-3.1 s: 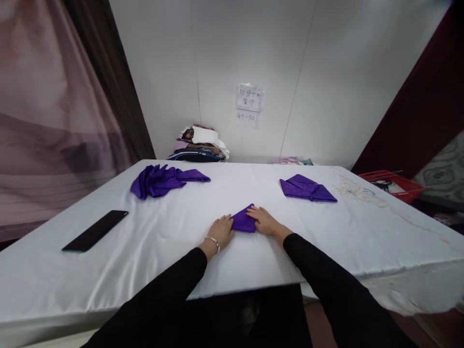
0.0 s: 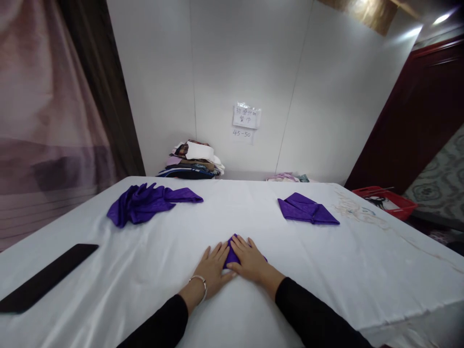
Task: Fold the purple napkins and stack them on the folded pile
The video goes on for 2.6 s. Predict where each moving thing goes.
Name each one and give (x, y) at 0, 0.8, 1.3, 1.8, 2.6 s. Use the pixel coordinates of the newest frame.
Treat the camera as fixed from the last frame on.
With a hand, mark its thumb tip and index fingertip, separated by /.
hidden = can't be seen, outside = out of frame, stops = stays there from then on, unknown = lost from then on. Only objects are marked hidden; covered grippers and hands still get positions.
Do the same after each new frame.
purple napkin: (233, 252) (236, 253) (233, 256) (237, 258) (275, 264)
left hand: (233, 274)/(231, 248) (226, 248)/(225, 243) (228, 254)/(225, 254) (234, 255)/(229, 253) (274, 261)/(274, 256)
right hand: (226, 266)/(227, 242) (248, 277)/(247, 252) (248, 252)/(248, 236) (246, 258)/(240, 250) (279, 259)/(274, 252)

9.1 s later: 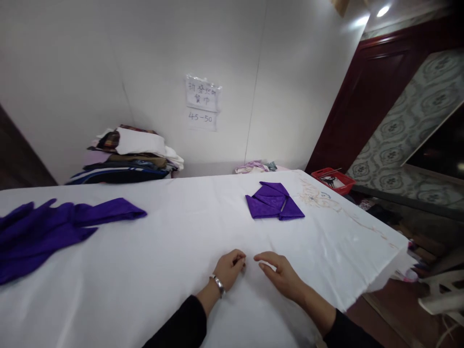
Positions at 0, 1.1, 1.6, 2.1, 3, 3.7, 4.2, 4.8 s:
purple napkin: (112, 211) (112, 211) (124, 214) (122, 215) (181, 311) (164, 288) (192, 272) (192, 270)
left hand: (242, 259)/(246, 261) (37, 317)/(51, 306) (108, 230)/(121, 218) (121, 216)/(129, 212) (170, 305)/(178, 284) (140, 298)/(149, 281) (144, 287)/(146, 270) (155, 291)/(157, 291)
right hand: (261, 266)/(252, 260) (182, 333)/(177, 314) (186, 325)/(172, 314) (189, 321)/(177, 313) (167, 341)/(179, 283) (181, 265)/(183, 278) (205, 275)/(194, 270) (197, 275)/(198, 272)

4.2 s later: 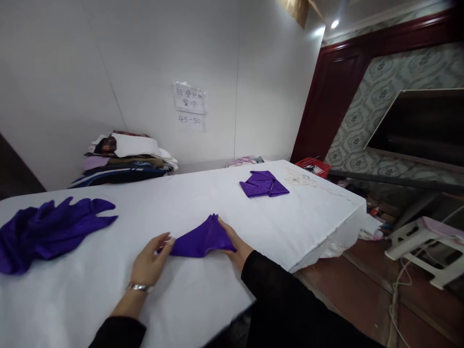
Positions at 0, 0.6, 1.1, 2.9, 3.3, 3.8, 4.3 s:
purple napkin: (204, 240) (201, 244) (201, 236) (203, 239) (203, 243) (198, 248) (200, 257)
left hand: (174, 241)/(171, 235) (180, 249)/(181, 251) (169, 240)/(172, 245) (184, 247)/(186, 248) (182, 247)/(183, 249) stops

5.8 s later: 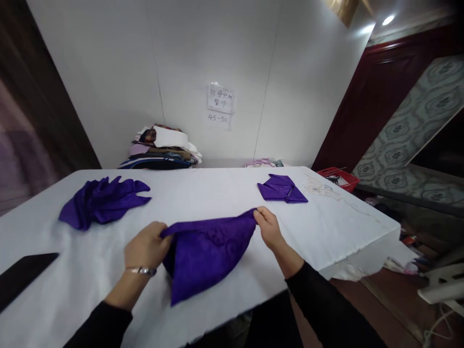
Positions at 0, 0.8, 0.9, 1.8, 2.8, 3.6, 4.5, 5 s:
purple napkin: (208, 249) (220, 225) (221, 224) (222, 235) (201, 241) (265, 228) (233, 192) (223, 225)
left hand: (172, 231)/(168, 238) (187, 249)/(179, 260) (201, 249)/(197, 251) (151, 217)/(151, 219) (263, 261)/(259, 230) (189, 237)/(196, 231) (156, 194)/(164, 190) (166, 249)/(160, 238)
right hand: (254, 212)/(253, 220) (269, 205)/(267, 211) (269, 207)/(267, 214) (297, 211)/(298, 217) (263, 230)/(259, 230) unknown

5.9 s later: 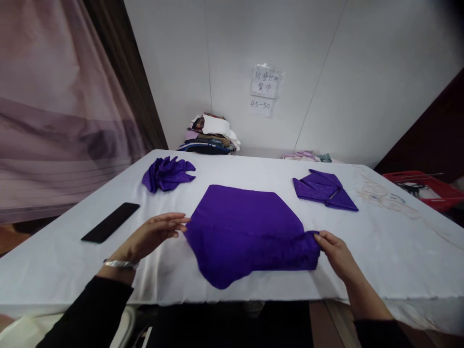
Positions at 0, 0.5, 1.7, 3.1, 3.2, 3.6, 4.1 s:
purple napkin: (246, 232) (251, 223) (248, 214) (245, 207) (246, 208) (247, 219) (247, 220)
left hand: (180, 222)/(185, 215) (220, 248)/(226, 226) (196, 207)/(196, 203) (197, 213)/(198, 207) (196, 217)/(196, 211) (195, 220)/(191, 213) (195, 207)/(194, 198)
right hand: (315, 236)/(316, 244) (305, 213)/(306, 217) (296, 231)/(304, 217) (294, 220)/(295, 214) (295, 224)/(295, 218) (299, 228)/(299, 221) (289, 210)/(290, 205)

